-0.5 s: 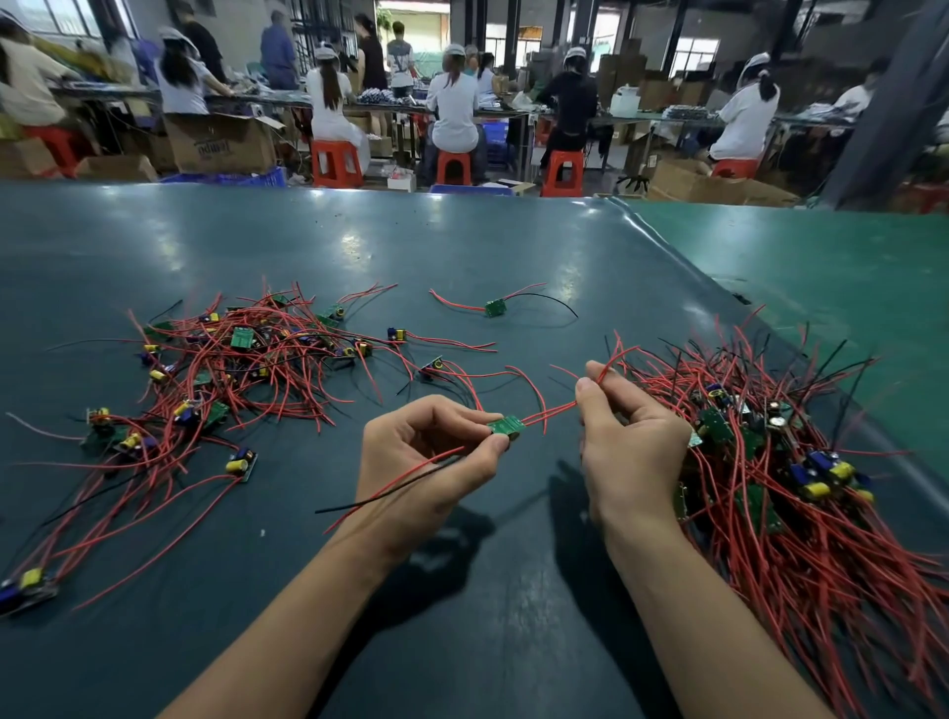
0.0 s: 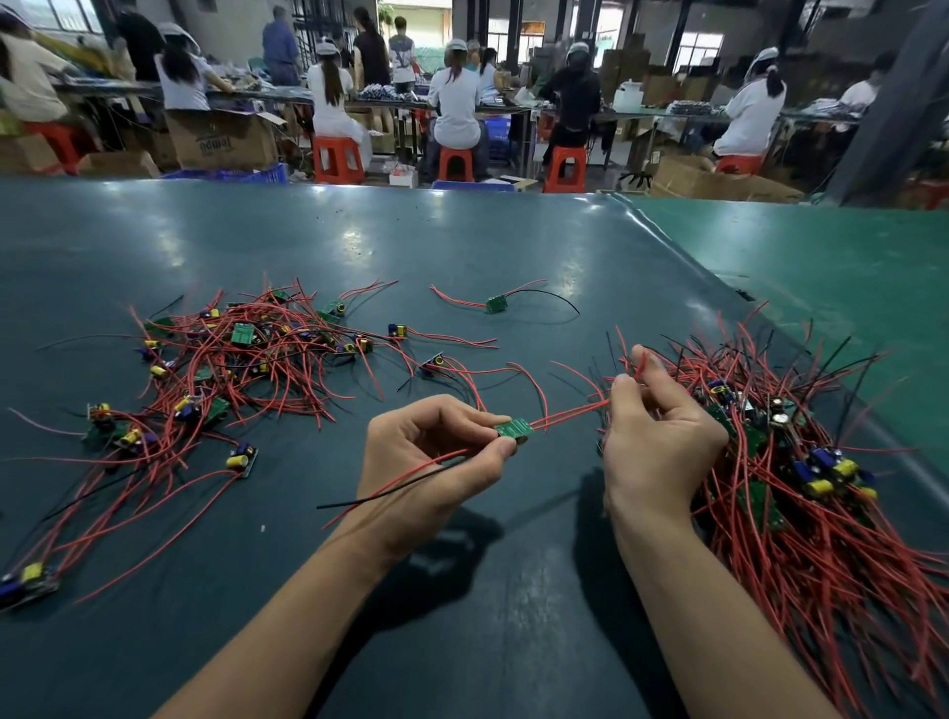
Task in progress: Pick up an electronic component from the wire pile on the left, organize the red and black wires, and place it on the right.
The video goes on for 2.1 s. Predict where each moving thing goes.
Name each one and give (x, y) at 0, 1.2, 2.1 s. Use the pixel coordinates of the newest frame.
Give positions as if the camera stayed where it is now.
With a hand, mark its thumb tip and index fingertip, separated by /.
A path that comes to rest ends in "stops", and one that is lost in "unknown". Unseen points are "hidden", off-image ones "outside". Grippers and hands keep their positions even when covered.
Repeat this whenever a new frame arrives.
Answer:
small green circuit board with red and black wires: (515, 428) (494, 416) (462, 424)
left hand: (509, 447)/(494, 450) (489, 430)/(474, 437) (456, 388)/(454, 420)
right hand: (621, 374)/(634, 348) (565, 371)/(551, 381) (454, 444)/(453, 414)

